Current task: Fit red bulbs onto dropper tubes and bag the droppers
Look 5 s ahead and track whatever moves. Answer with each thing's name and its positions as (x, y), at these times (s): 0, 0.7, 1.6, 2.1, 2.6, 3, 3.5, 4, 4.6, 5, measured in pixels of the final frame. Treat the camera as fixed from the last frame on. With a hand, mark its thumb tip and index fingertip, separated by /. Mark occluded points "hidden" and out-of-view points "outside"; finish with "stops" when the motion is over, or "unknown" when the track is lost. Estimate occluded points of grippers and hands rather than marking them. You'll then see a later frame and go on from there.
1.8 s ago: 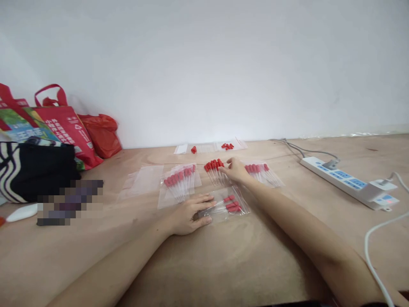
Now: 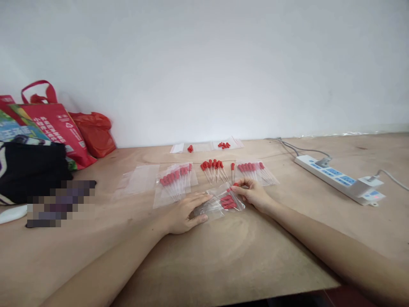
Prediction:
red-bulb dropper: (230, 188) (219, 198) hidden hidden hidden hidden hidden hidden hidden hidden
red-bulb dropper: (233, 171) (233, 171) (248, 173) (246, 175) (235, 182) (232, 184) (229, 186) (229, 186) (235, 180) (249, 173)
right hand: (232, 187)/(237, 187) (235, 178)/(235, 178) (247, 168)/(249, 162) (246, 171)/(251, 167) (235, 181)/(239, 178) (231, 183)/(236, 181) (228, 190)/(227, 189) (228, 182)/(229, 185) (242, 170)/(241, 176) (258, 162)/(256, 167)

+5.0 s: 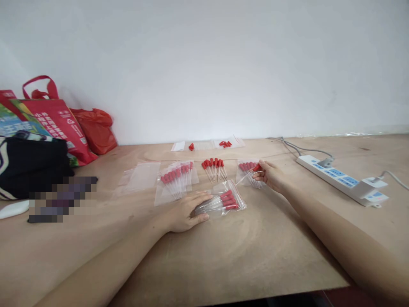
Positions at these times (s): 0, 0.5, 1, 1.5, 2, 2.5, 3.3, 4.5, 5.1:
clear zip bag: (220, 200) (220, 201) (221, 201) (220, 201) (221, 201) (220, 199) (221, 193) (260, 169) (260, 169)
red-bulb dropper: (250, 172) (255, 170) (252, 171) (237, 181) (224, 192) hidden hidden hidden hidden
red-bulb dropper: hidden hidden hidden hidden hidden hidden hidden (222, 167) (227, 157)
left hand: (208, 217)/(215, 197) (208, 217)/(214, 198) (208, 217)/(214, 198) (208, 217)/(214, 196) (207, 217)/(214, 195) (208, 216)/(214, 195) (207, 212)/(213, 192) (187, 186)/(184, 177) (148, 177)/(135, 174)
right hand: (259, 161)/(257, 166) (262, 160)/(260, 165) (260, 161)/(258, 166) (245, 172)/(244, 176) (231, 190)/(227, 191) (223, 182)/(230, 188) (230, 183)/(236, 184) (218, 171)/(220, 171) (225, 162)/(233, 151)

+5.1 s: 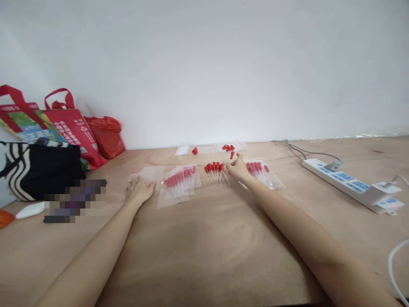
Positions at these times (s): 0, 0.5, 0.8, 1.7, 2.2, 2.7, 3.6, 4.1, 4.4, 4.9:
clear zip bag: (150, 177) (149, 168) (220, 205) (221, 207) (221, 205) (220, 204) (222, 198) (223, 198) (224, 203) (222, 203)
red-bulb dropper: (231, 160) (243, 169) (255, 177) (252, 182) (241, 190) (232, 189) (228, 195) (223, 201) stops
left hand: (154, 180)/(142, 177) (153, 175)/(156, 174) (204, 211)/(212, 202) (208, 215)/(215, 202) (208, 213)/(213, 200) (210, 216)/(214, 197) (208, 211)/(212, 199) (208, 212)/(213, 202) stops

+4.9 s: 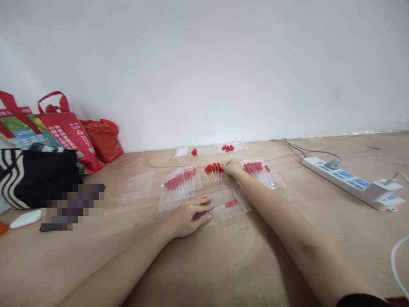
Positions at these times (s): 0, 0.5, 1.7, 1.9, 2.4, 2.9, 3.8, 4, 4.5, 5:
red-bulb dropper: (223, 170) (247, 173) (234, 188) (228, 196) (225, 201) hidden hidden hidden hidden hidden
red-bulb dropper: hidden hidden hidden hidden hidden (230, 164) (239, 189) (230, 196) (224, 199) hidden
left hand: (210, 217)/(216, 207) (210, 217)/(216, 206) (211, 216)/(217, 198) (211, 216)/(216, 199) (211, 216)/(217, 204) (211, 217)/(216, 206) (211, 217)/(217, 202) (211, 217)/(217, 201) (211, 217)/(217, 202) (210, 217)/(217, 207)
right hand: (221, 167)/(224, 169) (248, 161)/(249, 160) (240, 184)/(242, 183) (235, 192)/(237, 190) (238, 177)/(238, 177) (227, 170)/(227, 160) (245, 182)/(245, 178) (238, 188)/(239, 185) (233, 192)/(233, 194) (225, 173)/(224, 168)

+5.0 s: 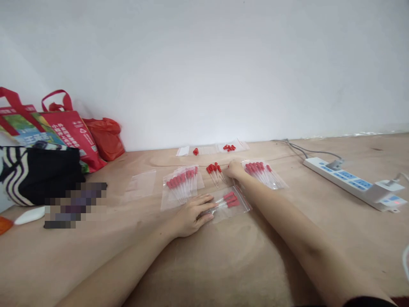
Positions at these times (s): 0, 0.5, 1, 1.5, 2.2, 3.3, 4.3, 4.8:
red-bulb dropper: (229, 171) (265, 171) (249, 181) (229, 195) hidden hidden hidden hidden
right hand: (226, 173)/(225, 168) (265, 167)/(271, 161) (249, 178)/(252, 174) (236, 194)/(237, 191) (234, 194)/(239, 198) unknown

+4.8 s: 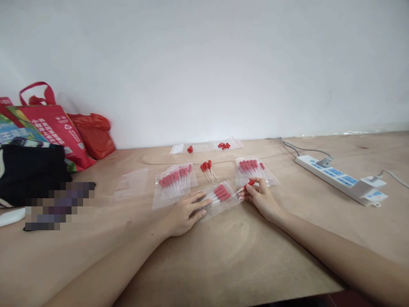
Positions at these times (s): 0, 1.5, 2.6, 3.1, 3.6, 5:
clear zip bag: (218, 198) (218, 198) (233, 179) (234, 174) stops
clear zip bag: (133, 182) (133, 182) (133, 182) (133, 181) (134, 176) (215, 201)
red-bulb dropper: (246, 186) (225, 202) hidden hidden hidden hidden
red-bulb dropper: hidden hidden hidden hidden (206, 169) (241, 182)
left hand: (204, 212)/(212, 201) (204, 212)/(212, 200) (195, 197)/(199, 188) (146, 182)/(132, 180) (133, 181)/(132, 187) (207, 230)/(218, 211)
right hand: (245, 183)/(249, 181) (232, 196)/(240, 195) (244, 163)/(240, 154) (235, 160)/(231, 153) (205, 173)/(204, 173) (239, 177)/(244, 176)

